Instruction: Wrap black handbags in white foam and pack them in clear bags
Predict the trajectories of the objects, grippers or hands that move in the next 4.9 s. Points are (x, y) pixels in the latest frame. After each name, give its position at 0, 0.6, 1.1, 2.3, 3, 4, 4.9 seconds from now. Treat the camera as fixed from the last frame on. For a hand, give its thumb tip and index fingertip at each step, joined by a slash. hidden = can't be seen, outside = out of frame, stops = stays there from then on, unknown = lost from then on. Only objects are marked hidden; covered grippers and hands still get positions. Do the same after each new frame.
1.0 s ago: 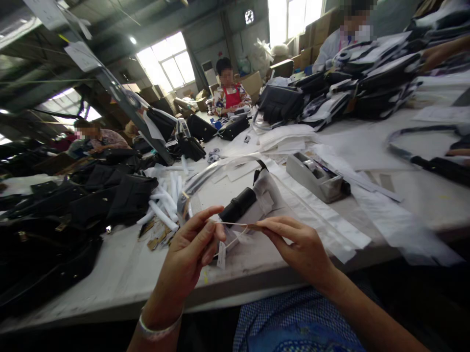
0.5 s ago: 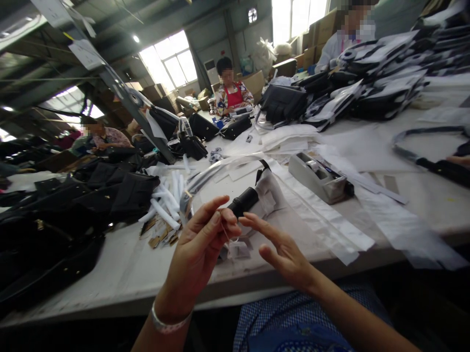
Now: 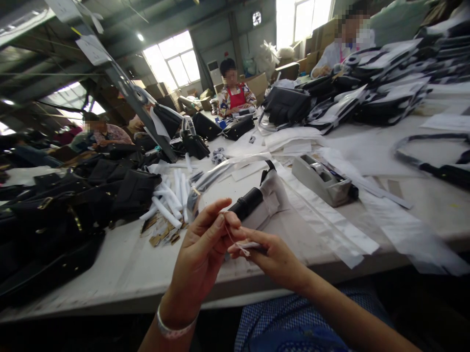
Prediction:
paper hang tag with string: (246, 246) (237, 255) (224, 221) (222, 222) (228, 226) (232, 229) (214, 249)
left hand: (224, 219)/(226, 201) (203, 245)/(206, 224) (180, 225)/(186, 217) (175, 216)/(181, 206) (175, 215)/(179, 206) (180, 232)/(178, 218) (169, 237)/(170, 223)
right hand: (239, 252)/(230, 233) (238, 267)/(235, 270) (217, 214)/(220, 220) (210, 227)/(207, 224) (219, 227)/(210, 227) (229, 229)/(221, 227) (207, 251)/(201, 253)

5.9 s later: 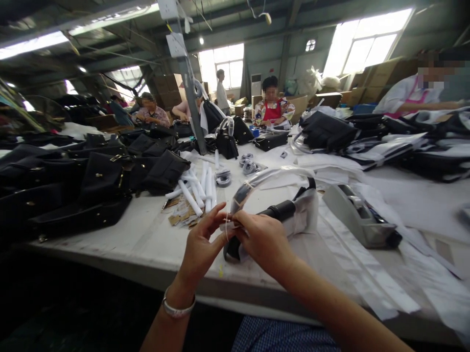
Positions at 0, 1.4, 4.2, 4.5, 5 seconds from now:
paper hang tag with string: (235, 224) (206, 231) hidden hidden hidden
coiled strap in clear wrap: hidden hidden (363, 151) (333, 214) (306, 210)
left hand: (234, 231)/(224, 203) (206, 234)/(186, 219) (208, 194)/(198, 191) (297, 216)/(299, 217) (310, 219)/(305, 212)
right hand: (236, 226)/(233, 223) (239, 232)/(237, 217) (390, 159)/(370, 170) (348, 242)/(327, 235) (306, 237)/(306, 224)

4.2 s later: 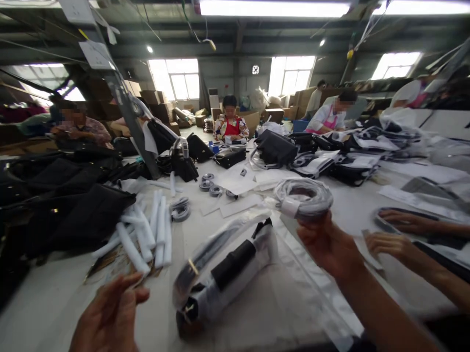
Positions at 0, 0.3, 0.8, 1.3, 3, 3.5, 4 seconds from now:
coiled strap in clear wrap: (303, 198) (286, 299) (261, 280) (241, 272) hidden hidden (222, 261)
brown cardboard strip: hidden hidden hidden hidden (411, 278) (414, 281) (315, 243)
left hand: (128, 294)/(115, 283) outside/(251, 312) (264, 305)/(260, 282) (205, 246)/(206, 233) unknown
right hand: (324, 212)/(310, 218) (305, 346)/(284, 321) (264, 324)/(263, 298) (239, 276)/(230, 278) (343, 249)/(344, 250) (351, 251)/(352, 255) (326, 259)/(312, 252)

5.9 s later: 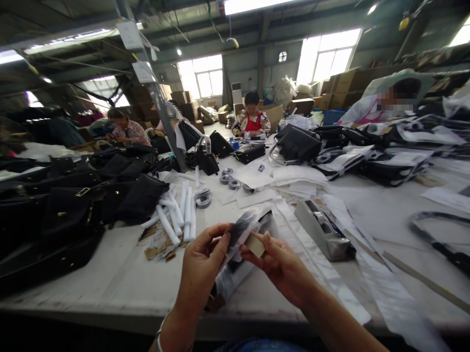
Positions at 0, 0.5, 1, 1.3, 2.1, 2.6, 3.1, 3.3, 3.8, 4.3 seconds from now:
coiled strap in clear wrap: (239, 233) (241, 237) (246, 241) (245, 242) (252, 230) (241, 241) (238, 238) (237, 237) (238, 238) (248, 234)
left hand: (231, 236)/(228, 227) (234, 237)/(232, 230) (239, 248)/(236, 239) (241, 254)/(243, 243) (241, 261)/(245, 238) (241, 249)/(230, 235) (241, 246)/(228, 235) (238, 245)/(226, 235) (240, 245)/(228, 234) (247, 246)/(240, 235)
right hand: (264, 232)/(245, 238) (260, 236)/(245, 243) (245, 247)/(242, 244) (246, 241)/(246, 248) (246, 242)/(248, 243) (265, 242)/(257, 238) (333, 225)/(331, 232) (344, 224)/(337, 229) (345, 255)/(345, 259) (266, 252)/(270, 215)

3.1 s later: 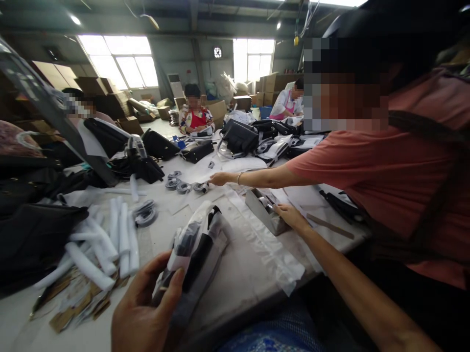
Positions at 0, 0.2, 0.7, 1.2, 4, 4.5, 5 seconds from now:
coiled strap in clear wrap: (180, 256) (180, 255) (181, 255) (191, 248) hidden hidden hidden
left hand: (181, 266)/(168, 256) (178, 266)/(167, 256) (182, 264)/(170, 254) (189, 263)/(182, 251) unknown
right hand: (273, 206)/(273, 212) (279, 203)/(276, 209) (283, 229)/(285, 231) (206, 265)/(211, 219) unknown

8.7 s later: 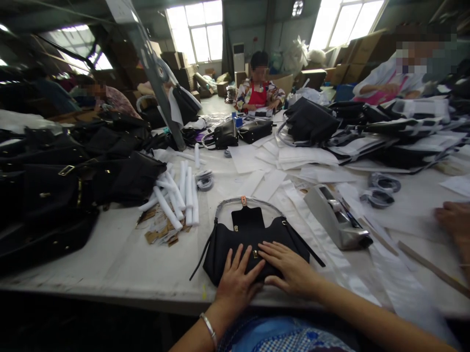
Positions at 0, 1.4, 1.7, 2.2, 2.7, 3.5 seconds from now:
black handbag with gold clasp: (253, 250) (250, 240) (251, 246) (246, 256) stops
white foam sheet: (297, 157) (250, 184) (247, 188) (244, 230) (247, 243) (253, 244)
left hand: (258, 281)/(265, 260) (253, 271)/(261, 259) (252, 273)/(260, 258) (254, 276)/(261, 259) (254, 277)/(256, 263) (262, 268)/(264, 257)
right hand: (265, 278)/(257, 253) (285, 194)/(269, 192) (257, 203)/(250, 185) (272, 249)/(251, 235) (255, 260)/(249, 244) (255, 262)/(246, 242)

